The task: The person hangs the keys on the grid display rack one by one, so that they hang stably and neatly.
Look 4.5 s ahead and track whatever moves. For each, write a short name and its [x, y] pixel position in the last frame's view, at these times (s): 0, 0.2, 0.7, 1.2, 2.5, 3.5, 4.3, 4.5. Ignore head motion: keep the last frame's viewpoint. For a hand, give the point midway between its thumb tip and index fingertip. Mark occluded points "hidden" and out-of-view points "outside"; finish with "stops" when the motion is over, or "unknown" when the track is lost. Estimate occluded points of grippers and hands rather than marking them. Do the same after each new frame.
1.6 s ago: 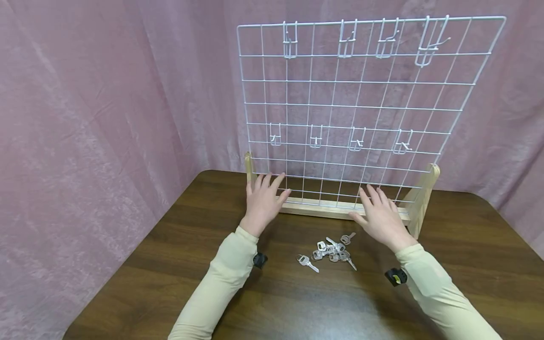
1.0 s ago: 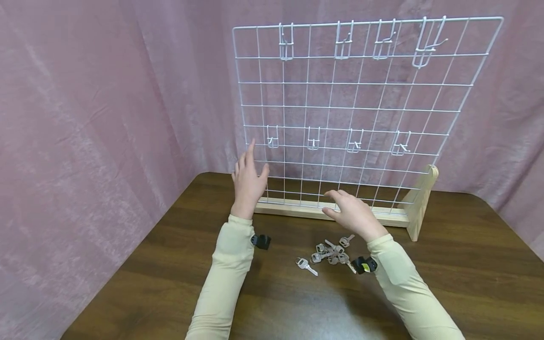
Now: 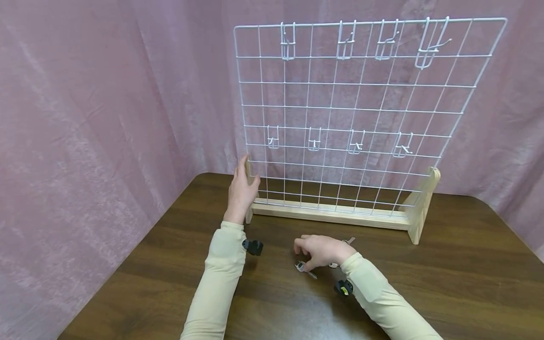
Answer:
silver key with ring: [304, 268] [305, 265] [305, 265] [305, 265] [317, 263] [310, 262] [306, 262] [307, 258]
right hand: [299, 261] [302, 261] [300, 264] [301, 263] [299, 256] [302, 252] [301, 251] [302, 246]

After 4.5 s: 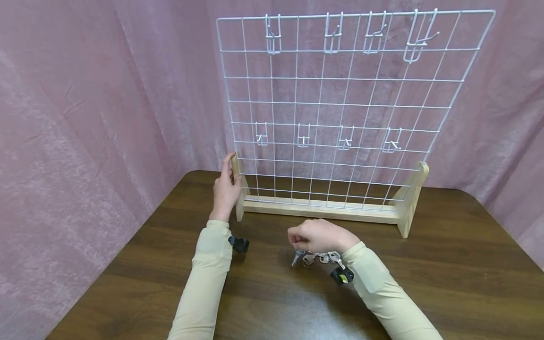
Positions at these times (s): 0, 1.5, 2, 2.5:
silver key with ring: [298, 257] [295, 224] [308, 208] [322, 174]
right hand: [292, 245] [292, 220] [306, 199] [317, 165]

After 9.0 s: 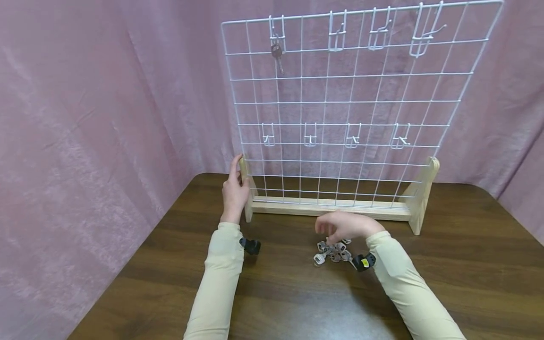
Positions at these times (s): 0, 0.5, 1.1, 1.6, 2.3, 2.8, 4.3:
silver key with ring: [324, 246] [324, 246] [325, 249] [327, 248] [331, 253] [331, 253] [338, 211]
right hand: [321, 238] [324, 246] [323, 247] [326, 244] [323, 249] [324, 247] [329, 204]

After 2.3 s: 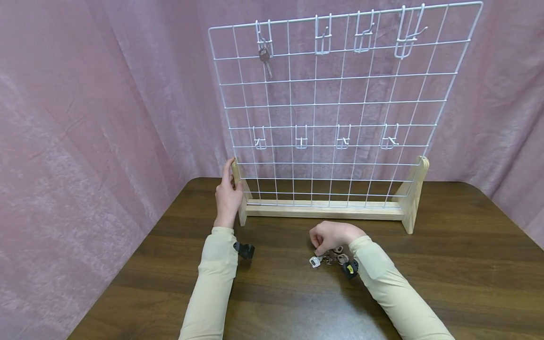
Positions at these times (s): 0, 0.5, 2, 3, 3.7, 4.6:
silver key with ring: [324, 254] [324, 255] [329, 212] [340, 185] [340, 183] [334, 114]
right hand: [317, 250] [318, 249] [322, 205] [337, 175] [338, 171] [332, 91]

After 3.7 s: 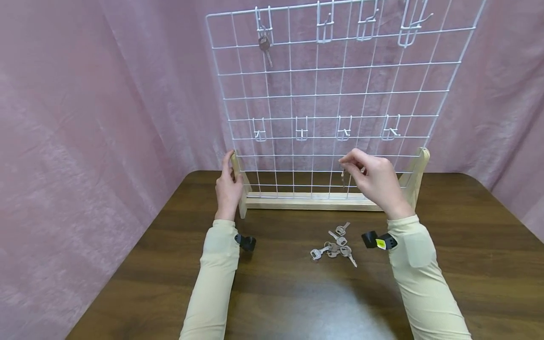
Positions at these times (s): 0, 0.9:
silver key with ring: [343, 176] [339, 104]
right hand: [340, 164] [335, 81]

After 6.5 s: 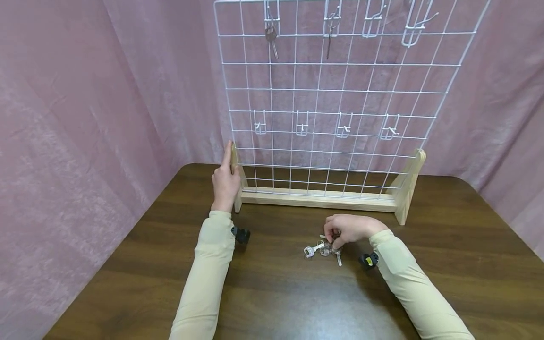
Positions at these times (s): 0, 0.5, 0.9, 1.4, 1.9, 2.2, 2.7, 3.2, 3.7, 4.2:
silver key with ring: [337, 256] [340, 258] [340, 258] [342, 256] [332, 240] [332, 227] [335, 212] [334, 216] [334, 215] [340, 202]
right hand: [331, 246] [335, 248] [337, 248] [337, 243] [333, 230] [333, 219] [336, 206] [336, 209] [333, 209] [337, 198]

